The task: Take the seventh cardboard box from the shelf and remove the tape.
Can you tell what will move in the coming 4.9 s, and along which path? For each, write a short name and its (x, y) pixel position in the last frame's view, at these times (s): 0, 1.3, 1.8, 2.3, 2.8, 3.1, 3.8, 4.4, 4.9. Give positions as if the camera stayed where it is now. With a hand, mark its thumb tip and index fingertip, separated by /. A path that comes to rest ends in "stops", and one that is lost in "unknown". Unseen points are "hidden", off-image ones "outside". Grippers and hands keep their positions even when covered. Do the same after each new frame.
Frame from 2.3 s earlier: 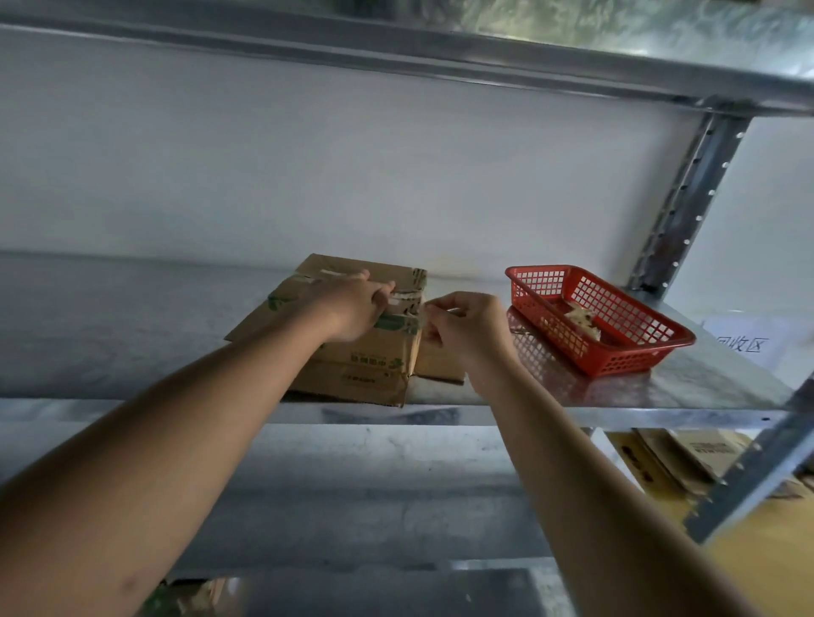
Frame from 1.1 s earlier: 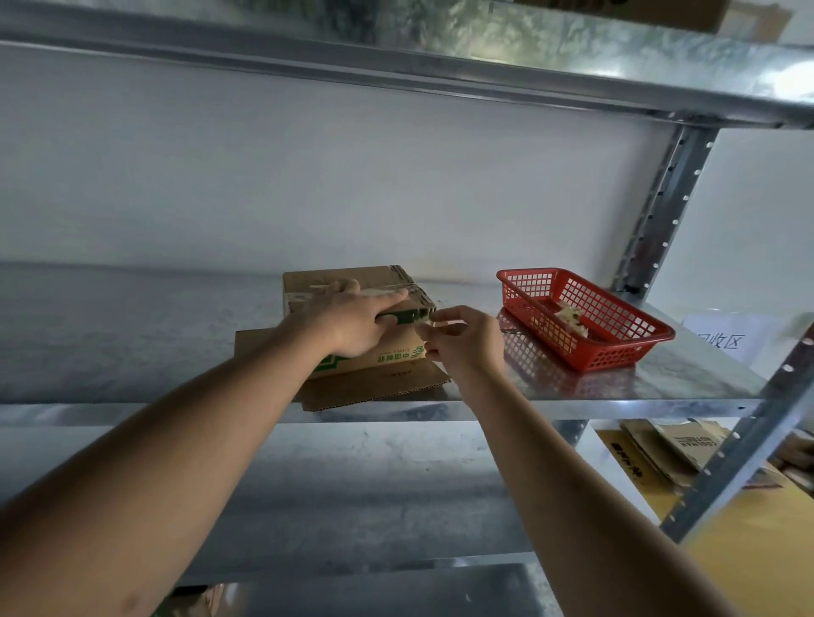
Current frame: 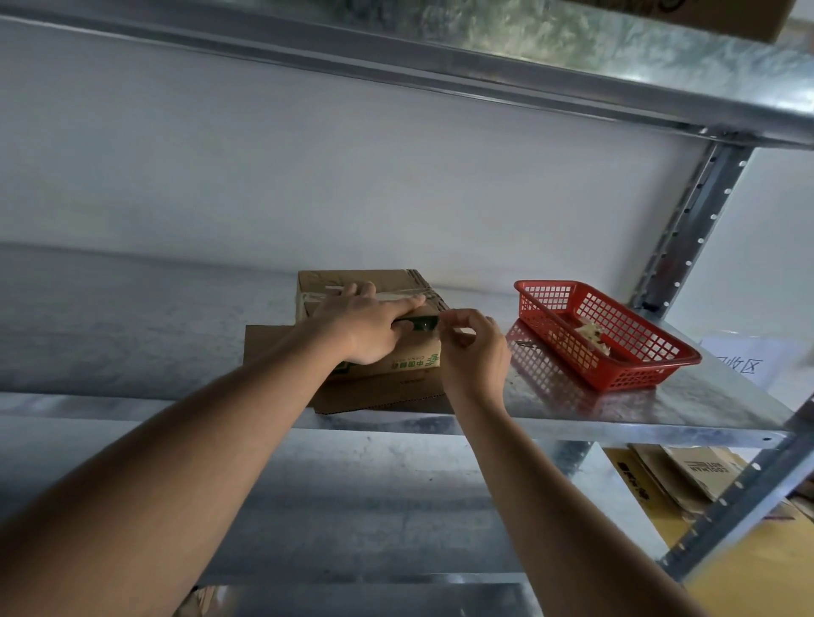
brown cardboard box with green print: (369, 335) (369, 336) (373, 333) (416, 341) (485, 346) (494, 348) (471, 347) (468, 343) (479, 339)
short scrap of packing tape: (436, 319) (434, 329) (449, 323) (500, 321) (592, 318) (589, 329) (581, 325) (580, 319) hidden
left hand: (408, 320)/(423, 290) (406, 323)/(427, 293) (409, 324)/(428, 290) (467, 323)/(473, 295) (526, 325)/(521, 300) (533, 332)/(503, 297) (496, 331)/(471, 300) (491, 326)/(469, 295) (528, 306)/(476, 304)
right hand: (446, 326)/(439, 319) (454, 343)/(443, 326) (467, 332)/(460, 319) (500, 322)/(507, 319) (596, 316)/(597, 301) (594, 331)/(596, 334) (595, 320)/(597, 330) (604, 316)/(588, 314) (574, 295)/(555, 280)

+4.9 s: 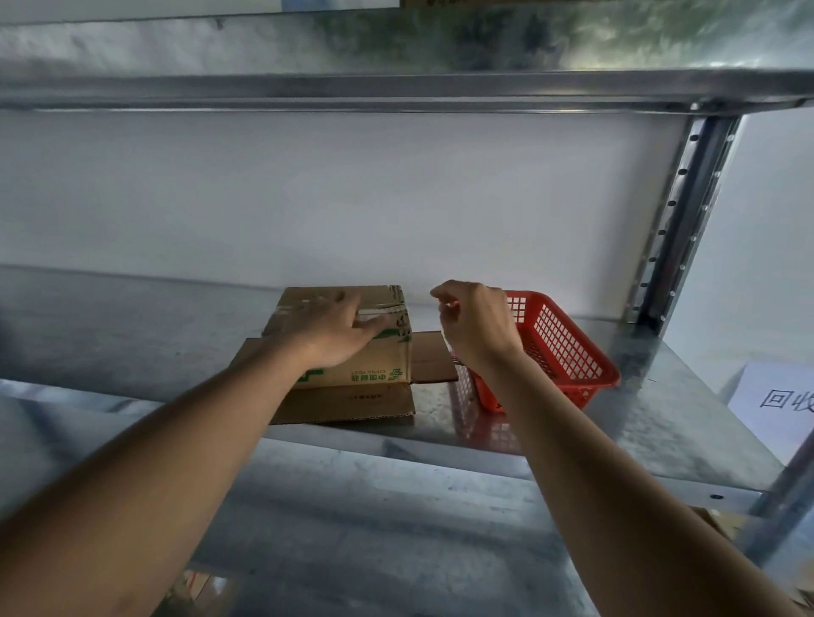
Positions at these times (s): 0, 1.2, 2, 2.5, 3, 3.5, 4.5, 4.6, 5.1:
brown cardboard box with green print: (346, 349) (317, 354) (310, 353) (313, 353) stops
strip of clear packing tape: (382, 310) (413, 327) (439, 337) (449, 340) (458, 324) (444, 335) (434, 336) stops
left hand: (391, 316)/(361, 314) (345, 321)/(360, 313) (333, 323)/(359, 314) (348, 320)/(373, 312) (335, 314)/(372, 308) (338, 316)/(369, 310) stops
right hand: (450, 304)/(436, 288) (388, 335)/(381, 333) (398, 322)/(392, 318) (404, 328)/(390, 321) (404, 299)/(396, 311) (384, 307)/(375, 312) (355, 319)/(365, 316) (357, 317)/(366, 315) (378, 304)/(373, 304)

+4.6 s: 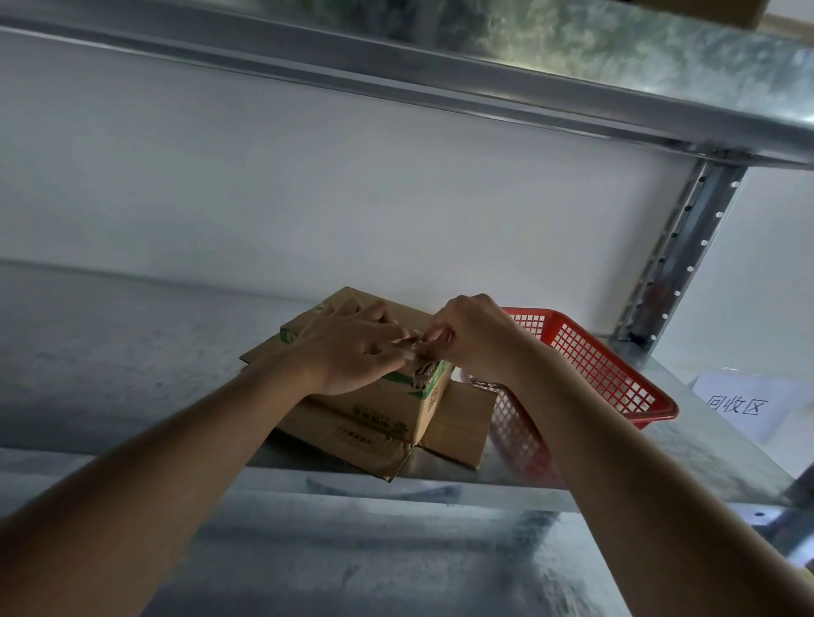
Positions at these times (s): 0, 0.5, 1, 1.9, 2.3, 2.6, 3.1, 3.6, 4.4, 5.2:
brown cardboard box with green print: (371, 379) (369, 382) (368, 382) (375, 380) (378, 375) (375, 370) (372, 365) (371, 367) (352, 367) (345, 385)
strip of clear packing tape: (418, 343) (414, 343) (414, 346) (412, 342) (411, 339) (416, 332) (414, 332) (395, 316) (380, 321) (369, 312)
left hand: (406, 347)/(416, 339) (400, 349)/(412, 333) (409, 347)/(413, 344) (392, 344)/(407, 331) (394, 338)/(408, 314) (424, 333)/(369, 301) (425, 349)/(362, 302) (424, 346)/(376, 298) (369, 331)/(351, 332) (364, 357)/(374, 319)
right hand: (419, 343)/(422, 340) (437, 327)/(432, 328) (423, 340)/(417, 329) (426, 327)/(426, 344) (422, 342)/(432, 345) (431, 328)/(430, 329) (441, 323)/(433, 325) (417, 301)/(415, 302) (410, 318)/(398, 317) (381, 322)/(368, 324)

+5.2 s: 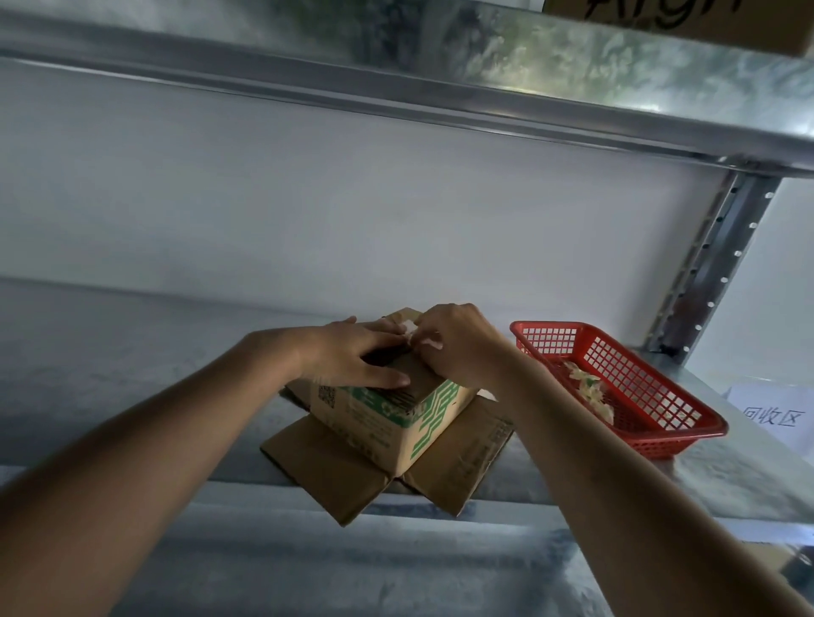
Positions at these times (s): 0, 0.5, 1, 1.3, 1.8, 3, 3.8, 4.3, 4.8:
brown cardboard box with green print: (392, 405) (391, 406) (388, 394) (390, 396) (390, 393) (369, 382) (357, 378) (355, 377) (366, 381)
strip of clear packing tape: (411, 331) (417, 329) (433, 328) (413, 328) (415, 327) (443, 344) (444, 347) (436, 344) (457, 344)
left hand: (414, 378)/(414, 337) (454, 371)/(433, 345) (411, 374)/(409, 347) (423, 369)/(419, 340) (423, 372)/(426, 328) (434, 369)/(430, 342) (437, 375)/(429, 333) (436, 374)/(428, 332) (454, 378)/(440, 337)
right hand: (423, 341)/(409, 343) (429, 343)/(411, 332) (457, 321)/(451, 314) (423, 318)/(410, 318) (421, 321)/(423, 325) (447, 343)/(443, 351) (451, 352)/(448, 350) (435, 344)/(435, 338) (449, 340)/(479, 336)

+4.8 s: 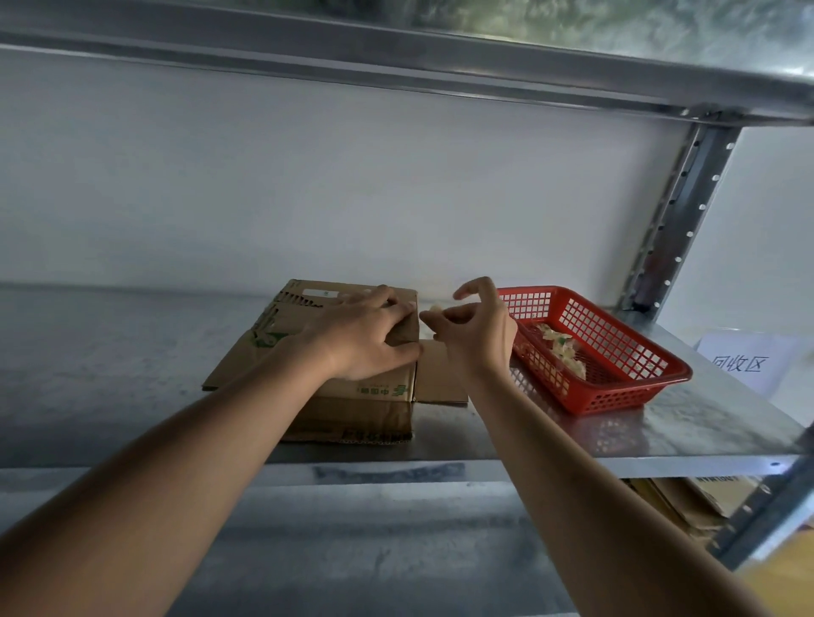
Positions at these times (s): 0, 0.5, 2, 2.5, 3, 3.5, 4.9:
brown cardboard box with green print: (341, 356) (409, 370) (412, 381) (402, 391) (401, 385) (378, 392) (371, 408)
strip of clear packing tape: (430, 313) (530, 311) hidden hidden hidden hidden hidden
left hand: (427, 346)/(414, 308) (503, 354)/(468, 324) (400, 389)/(314, 281) (344, 406)/(320, 383) (344, 440)/(392, 391) (308, 406)/(282, 312) (326, 389)/(299, 370)
right hand: (422, 310)/(451, 303) (537, 315)/(527, 308) (492, 292)/(473, 313) (445, 367)/(436, 339) (404, 383)/(434, 274) (481, 296)/(481, 294) (447, 363)/(477, 361)

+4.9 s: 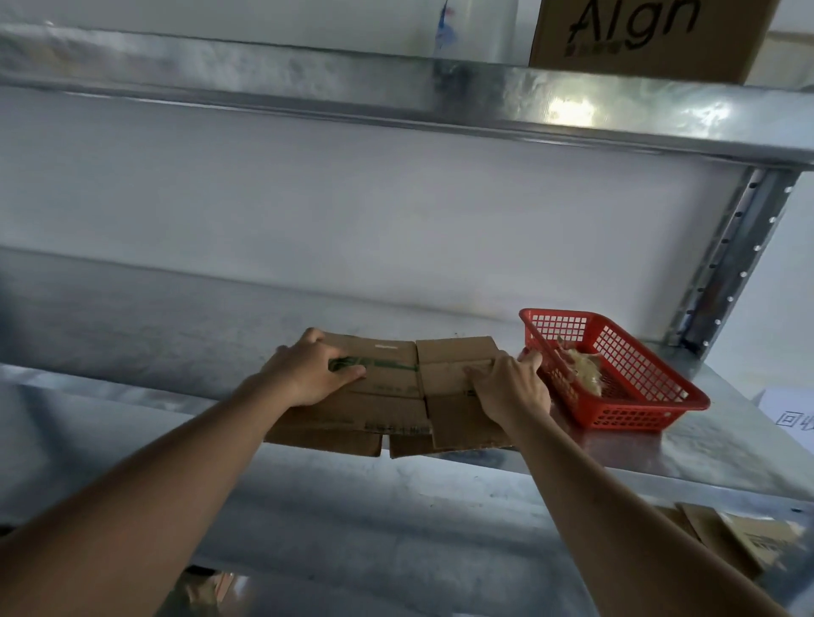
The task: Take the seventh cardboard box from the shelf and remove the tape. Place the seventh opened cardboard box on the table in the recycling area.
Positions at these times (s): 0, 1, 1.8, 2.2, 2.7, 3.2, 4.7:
brown cardboard box with green print: (401, 392) (390, 389) (419, 386) (429, 405) (494, 445) outside outside
left hand: (366, 369)/(348, 354) (341, 383)/(337, 350) (337, 380)/(331, 343) (358, 394)/(341, 348) (407, 437)/(387, 366) outside/(599, 527) outside
right hand: (469, 364)/(498, 368) (434, 391)/(437, 362) (457, 401)/(507, 366) (479, 425)/(538, 376) (565, 489)/(639, 429) outside outside

